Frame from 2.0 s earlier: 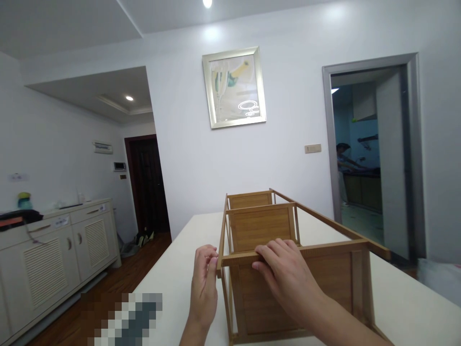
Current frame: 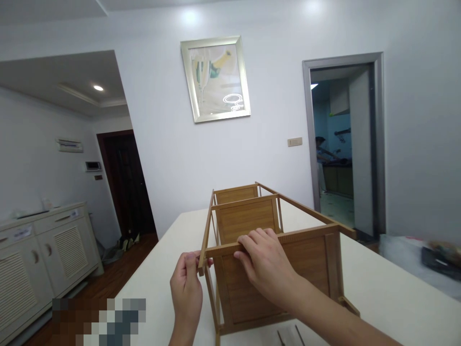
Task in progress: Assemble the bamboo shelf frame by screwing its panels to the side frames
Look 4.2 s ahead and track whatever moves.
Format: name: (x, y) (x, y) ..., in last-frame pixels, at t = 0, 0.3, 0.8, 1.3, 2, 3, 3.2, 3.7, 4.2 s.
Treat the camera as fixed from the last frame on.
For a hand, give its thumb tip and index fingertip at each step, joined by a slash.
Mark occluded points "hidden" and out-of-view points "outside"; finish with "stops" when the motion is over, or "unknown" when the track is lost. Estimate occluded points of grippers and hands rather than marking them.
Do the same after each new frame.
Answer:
left hand: (193, 250)/(204, 256) (193, 254)/(204, 253) (195, 252)/(203, 255) (194, 252)/(205, 253) (193, 252)/(200, 265) (198, 248)/(210, 250) (198, 247)/(206, 260) (198, 246)/(207, 250) (197, 250)/(206, 259)

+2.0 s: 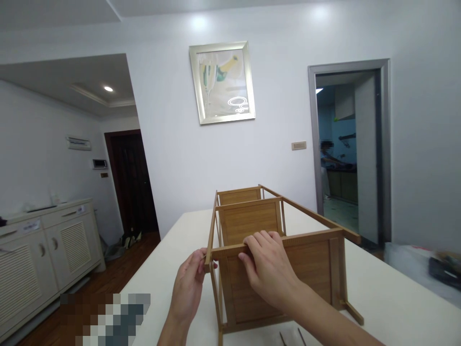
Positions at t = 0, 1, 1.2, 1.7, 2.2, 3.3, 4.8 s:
left hand: (199, 250)/(206, 263) (204, 246)/(216, 250) (205, 245)/(212, 258) (204, 245)/(213, 249) (204, 249)/(212, 257) (204, 248)/(211, 256) (205, 254)/(206, 255)

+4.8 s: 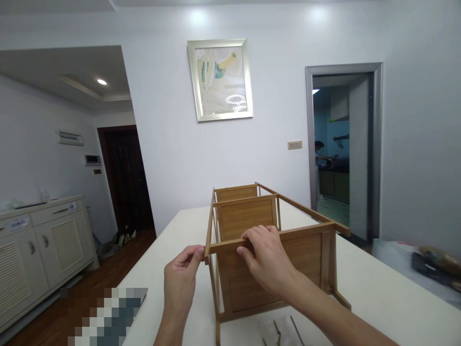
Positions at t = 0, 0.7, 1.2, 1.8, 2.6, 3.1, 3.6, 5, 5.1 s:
left hand: (204, 247)/(205, 248) (202, 248)/(199, 240) (202, 247)/(192, 246) (200, 247)/(197, 243) (202, 247)/(204, 249) (204, 250)/(201, 245) (203, 247)/(204, 246) (204, 248)/(210, 249) (203, 247)/(210, 249)
right hand: (243, 245)/(244, 246) (244, 244)/(245, 247) (243, 245)/(244, 246) (243, 245)/(244, 246) (243, 245)/(244, 246) (243, 244)/(243, 246) (243, 244)/(242, 245) (330, 276)/(330, 270) (328, 272)/(329, 274)

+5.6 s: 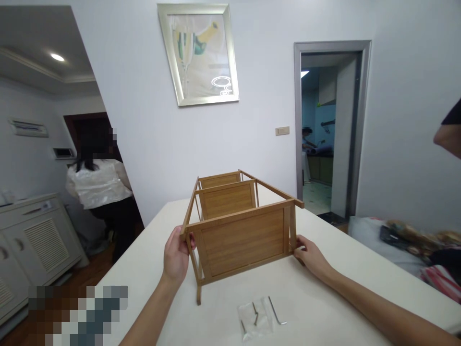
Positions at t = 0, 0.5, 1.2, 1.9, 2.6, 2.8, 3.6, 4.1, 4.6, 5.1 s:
left hand: (181, 227)/(189, 232) (168, 236)/(176, 238) (169, 239)/(168, 235) (171, 238)/(168, 234) (170, 237)/(170, 235) (170, 238)/(171, 236) (170, 237)/(173, 237) stops
right hand: (296, 252)/(291, 246) (291, 259)/(292, 256) (286, 262)/(288, 257) (285, 266)/(288, 260) (285, 264)/(286, 259) (286, 265)/(284, 256) (283, 254)/(282, 253) (284, 251)/(285, 238) (228, 239)/(223, 235) (194, 231)/(191, 237)

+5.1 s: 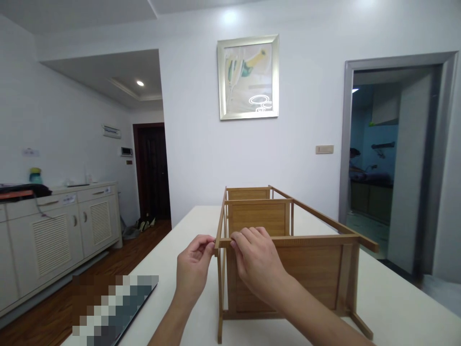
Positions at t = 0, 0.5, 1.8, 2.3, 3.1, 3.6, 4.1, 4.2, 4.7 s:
small metal screw: hidden hidden outside outside (267, 332) (208, 321) (213, 319) stops
left hand: (216, 240)/(216, 241) (214, 240)/(215, 243) outside outside (266, 338)/(266, 336) (208, 319)/(206, 330) (214, 316)/(215, 326) stops
right hand: (237, 241)/(233, 246) (237, 241)/(233, 244) outside outside (275, 331)/(273, 335) (278, 316)/(276, 320) (279, 314)/(279, 320) stops

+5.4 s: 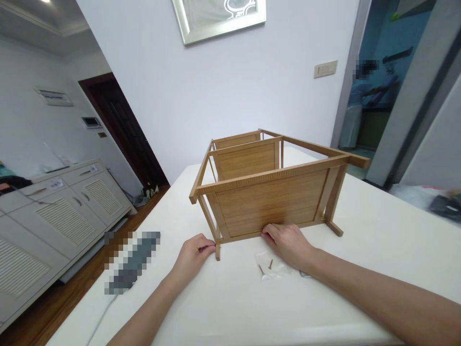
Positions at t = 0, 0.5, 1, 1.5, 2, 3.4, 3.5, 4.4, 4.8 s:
small metal screw: (215, 245) (218, 241) (218, 242) (218, 242) (218, 242) (219, 233) stops
left hand: (214, 245)/(217, 249) (216, 241)/(220, 247) (214, 243)/(217, 248) (214, 242)/(216, 247) (214, 242)/(217, 247) (215, 235)/(218, 240) (216, 232)/(219, 237) stops
right hand: (266, 231)/(267, 236) (267, 226)/(267, 231) (268, 228)/(268, 232) (269, 231)/(269, 235) (269, 231)/(270, 235) (265, 223)/(268, 227) (264, 219)/(266, 223) stops

